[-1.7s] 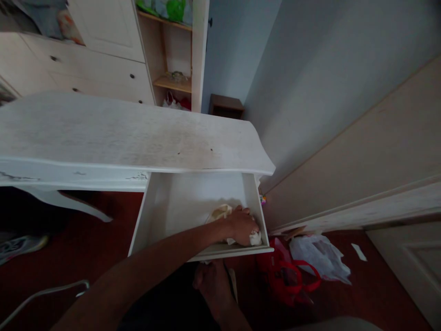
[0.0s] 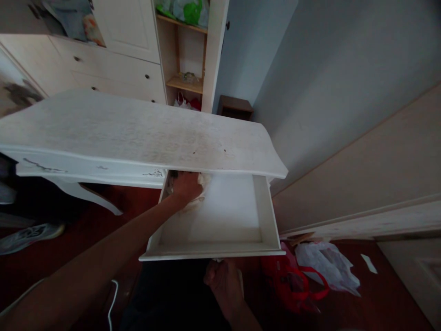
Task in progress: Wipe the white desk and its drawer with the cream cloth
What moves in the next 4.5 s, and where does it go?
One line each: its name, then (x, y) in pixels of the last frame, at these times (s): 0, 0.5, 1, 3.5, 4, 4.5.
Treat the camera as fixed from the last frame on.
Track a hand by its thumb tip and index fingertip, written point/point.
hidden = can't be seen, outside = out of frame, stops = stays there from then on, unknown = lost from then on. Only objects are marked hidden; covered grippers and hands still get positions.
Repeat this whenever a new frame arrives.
cream cloth: (194, 188) (218, 182) (252, 187) (177, 222) (207, 258) (270, 252)
left hand: (198, 183)/(196, 174) (205, 174)/(197, 170) (249, 182)/(248, 175) (165, 220)/(175, 208) (202, 276)/(220, 253) (280, 253)/(285, 244)

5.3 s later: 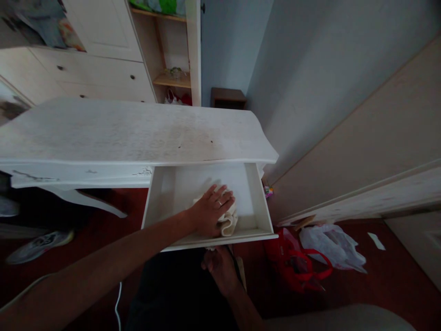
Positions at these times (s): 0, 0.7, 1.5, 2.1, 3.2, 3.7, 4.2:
cream cloth: (225, 214) (217, 204) (182, 180) (184, 176) (221, 177) (238, 185) (248, 215)
left hand: (226, 229)/(234, 201) (239, 218)/(225, 193) (186, 190)/(197, 179) (185, 177)/(188, 166) (232, 180)/(234, 167) (238, 196)/(247, 184) (247, 222)/(254, 202)

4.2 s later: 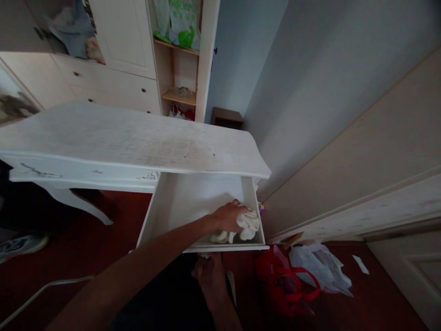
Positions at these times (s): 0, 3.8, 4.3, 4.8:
cream cloth: (243, 224) (258, 214) (176, 135) (180, 144)
left hand: (242, 231)/(248, 213) (248, 218)/(262, 200) (177, 146)/(186, 133) (179, 152)/(184, 136)

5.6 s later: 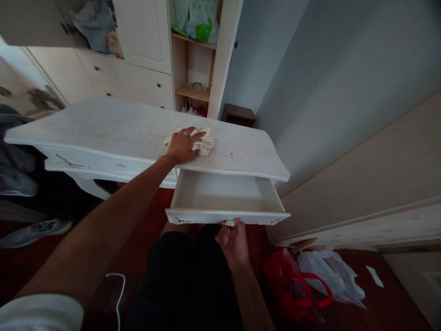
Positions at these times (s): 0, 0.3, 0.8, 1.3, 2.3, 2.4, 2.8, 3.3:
cream cloth: (198, 142) (199, 142) (199, 142) (198, 139) (182, 182) (185, 182) (226, 191) (238, 192)
white desk drawer: (226, 197) (226, 189) (226, 181) stops
left hand: (198, 150)/(203, 134) (197, 150)/(203, 134) (196, 150)/(202, 134) (202, 149)/(200, 129) (189, 180)/(179, 174) (190, 180)/(180, 174) (227, 189)/(217, 180) (239, 187)/(235, 185)
right hand: (235, 217)/(226, 224) (232, 198)/(224, 205) (229, 178)/(223, 183) (228, 176)/(221, 182) (268, 149)/(268, 155) stops

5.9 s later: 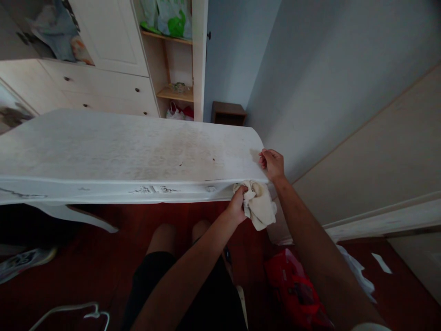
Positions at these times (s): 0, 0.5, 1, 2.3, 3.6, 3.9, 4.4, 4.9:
cream cloth: (258, 203) hidden hidden (186, 145) (177, 148) stops

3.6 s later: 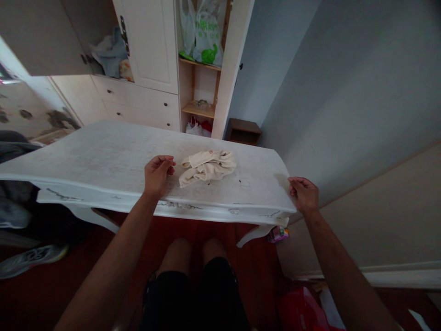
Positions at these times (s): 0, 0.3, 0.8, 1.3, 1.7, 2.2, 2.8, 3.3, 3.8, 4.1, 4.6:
left hand: (173, 162)/(172, 159) (174, 162)/(173, 160) (173, 162)/(173, 160) (174, 163)/(174, 160) (173, 162)/(173, 160) (173, 163)/(173, 160) (179, 172)/(180, 169) (179, 173)/(181, 171) (209, 235)/(211, 231) (231, 215)/(237, 222) (235, 210)/(240, 214)
right hand: (288, 178)/(290, 180) (293, 176)/(291, 181) (292, 176)/(290, 182) (291, 176)/(290, 183) (298, 176)/(295, 183) (282, 202)/(277, 208) (261, 178)/(261, 183) (222, 164)/(229, 147) (208, 173)/(214, 151) stops

